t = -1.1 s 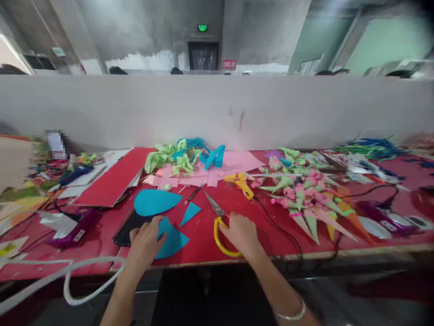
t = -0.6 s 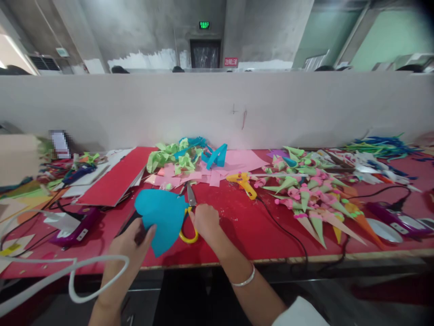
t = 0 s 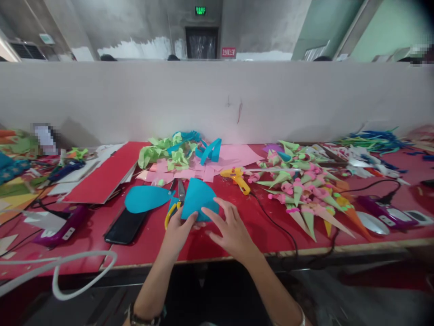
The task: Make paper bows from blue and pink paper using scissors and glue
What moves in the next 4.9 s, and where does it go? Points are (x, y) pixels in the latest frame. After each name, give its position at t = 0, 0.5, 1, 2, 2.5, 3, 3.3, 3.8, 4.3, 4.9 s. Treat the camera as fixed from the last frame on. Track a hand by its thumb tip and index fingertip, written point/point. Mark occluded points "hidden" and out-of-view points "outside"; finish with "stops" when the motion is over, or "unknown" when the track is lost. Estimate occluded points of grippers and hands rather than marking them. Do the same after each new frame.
blue paper folded into a cone: (200, 199) (227, 226) (227, 225) (228, 224) (227, 223) stops
left hand: (199, 211)/(198, 209) (206, 228)/(209, 207) (220, 239)/(225, 236) (223, 235)/(221, 237) (224, 234)/(220, 235) (219, 227)/(212, 233) (223, 229)/(213, 228) (226, 233)/(214, 229) (227, 231)/(216, 221) (213, 227)/(213, 214)
right hand: (212, 227)/(203, 209) (239, 216)/(233, 218) (247, 233)/(236, 229) (251, 232)/(248, 233) (242, 233)/(242, 236) (242, 232)/(243, 236) (243, 232)/(243, 236) (244, 233)/(243, 236) (237, 231)/(242, 235) (240, 232)/(242, 234)

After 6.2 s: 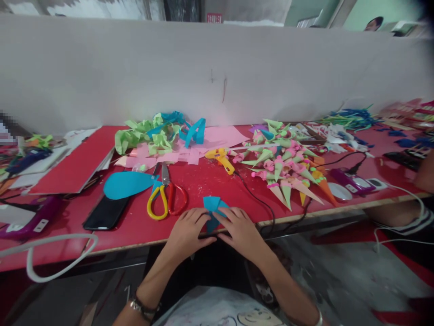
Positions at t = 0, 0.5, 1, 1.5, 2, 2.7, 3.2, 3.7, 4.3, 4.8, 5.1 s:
blue paper folded into a cone: (214, 210) (214, 216) (213, 210) (212, 210) (212, 210) (212, 210) (212, 210) (211, 210) (213, 210) (213, 211) (210, 199)
left hand: (213, 238)/(213, 220) (199, 223)/(204, 220) (204, 218)/(203, 219) (199, 217)/(193, 223) (193, 220)/(196, 212) (183, 229)/(199, 222) (182, 230)/(196, 223) (181, 231)/(196, 223) (179, 229)/(196, 223) (182, 231)/(197, 223) (196, 222)/(203, 206)
right hand: (220, 233)/(212, 214) (220, 231)/(215, 218) (214, 215)/(215, 216) (213, 209)/(220, 211) (213, 209)/(219, 211) (213, 206)/(218, 208) (219, 209)/(215, 199) (211, 228)/(203, 221) (234, 222)/(226, 214) (220, 215)/(213, 195) (219, 205)/(211, 205)

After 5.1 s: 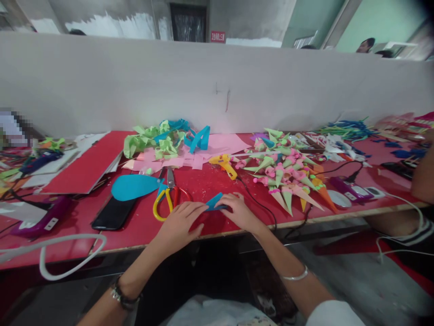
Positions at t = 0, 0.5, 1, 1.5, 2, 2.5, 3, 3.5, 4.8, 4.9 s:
blue paper folded into a cone: (214, 202) (214, 211) stops
yellow glue gun: (224, 162) (224, 162) (225, 159) (245, 179) (242, 202) (241, 205) (241, 204) (240, 203) (240, 187) (240, 186)
left hand: (200, 224)/(208, 209) (213, 245)/(219, 216) (212, 244)/(217, 213) (218, 237)/(216, 207) unknown
right hand: (222, 208)/(215, 208) (232, 189)/(225, 189) (233, 169)/(230, 162) (244, 196)/(252, 179) (248, 213)/(248, 198) (250, 213)/(247, 201) (250, 212)/(246, 200) (251, 211)/(247, 200) (252, 195)/(250, 187) (252, 195)/(250, 186)

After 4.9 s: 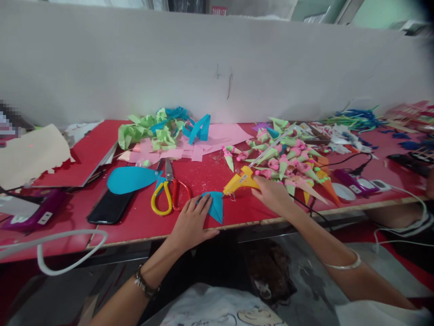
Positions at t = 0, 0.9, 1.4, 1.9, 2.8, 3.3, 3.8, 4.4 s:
blue paper folded into a cone: (216, 205) (215, 205) (212, 204) (217, 208) (202, 178) (201, 178) (205, 193) (205, 203)
yellow glue gun: (242, 179) (246, 168) (236, 168) stops
left hand: (219, 230)/(213, 199) (217, 230)/(212, 196) (206, 207)/(202, 194) (201, 201)/(201, 200) (191, 176)/(192, 177) (188, 174)/(191, 175) (195, 176)/(197, 164) (205, 181)/(206, 165)
right hand: (254, 188)/(252, 179) (248, 182)/(254, 170) (241, 179)/(239, 172) (249, 190)/(250, 177) (250, 191)/(247, 188) (229, 188)/(227, 185) (212, 185)/(204, 185) (207, 190)/(201, 193)

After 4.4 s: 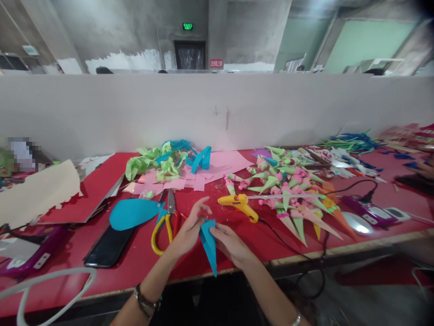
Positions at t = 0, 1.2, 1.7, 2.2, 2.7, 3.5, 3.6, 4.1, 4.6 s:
blue paper folded into a cone: (209, 243) (213, 221) (211, 224) (210, 234) (210, 242) (212, 248) stops
left hand: (208, 216)/(209, 198) (211, 224)/(209, 233) (208, 224)/(205, 235) (205, 227)/(202, 236) (197, 222)/(193, 232) (198, 228)/(196, 231) (194, 226)/(194, 232) (194, 226)/(195, 231) (186, 221)/(190, 221)
right hand: (210, 228)/(205, 230) (215, 218)/(214, 221) (219, 216)/(219, 221) (215, 225)/(214, 226) (213, 234)/(213, 236) (209, 239)/(207, 242) stops

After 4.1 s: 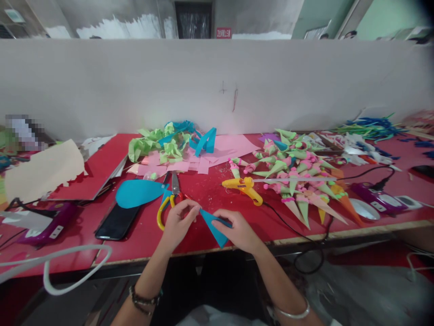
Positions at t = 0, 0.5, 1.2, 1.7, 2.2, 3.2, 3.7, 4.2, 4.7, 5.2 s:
blue paper folded into a cone: (216, 228) (217, 226) (219, 223) (216, 223) (217, 221) (210, 232) (210, 229) (203, 224) (172, 218) (139, 207)
left hand: (198, 206)/(199, 211) (190, 201)/(194, 202) (194, 202)/(195, 215) (203, 213)/(203, 216) (192, 204)/(191, 221) (196, 211)/(196, 221) (180, 208)/(182, 205) (169, 212)/(171, 205) (167, 217)/(164, 233) (147, 212)/(144, 212)
right hand: (213, 221)/(211, 224) (215, 220)/(212, 222) (216, 216)/(213, 218) (213, 216)/(211, 218) (214, 213)/(213, 216) (204, 222)/(203, 228) (206, 220)/(203, 222) (199, 215)/(198, 220) (180, 199)/(177, 203) (180, 211)/(184, 206)

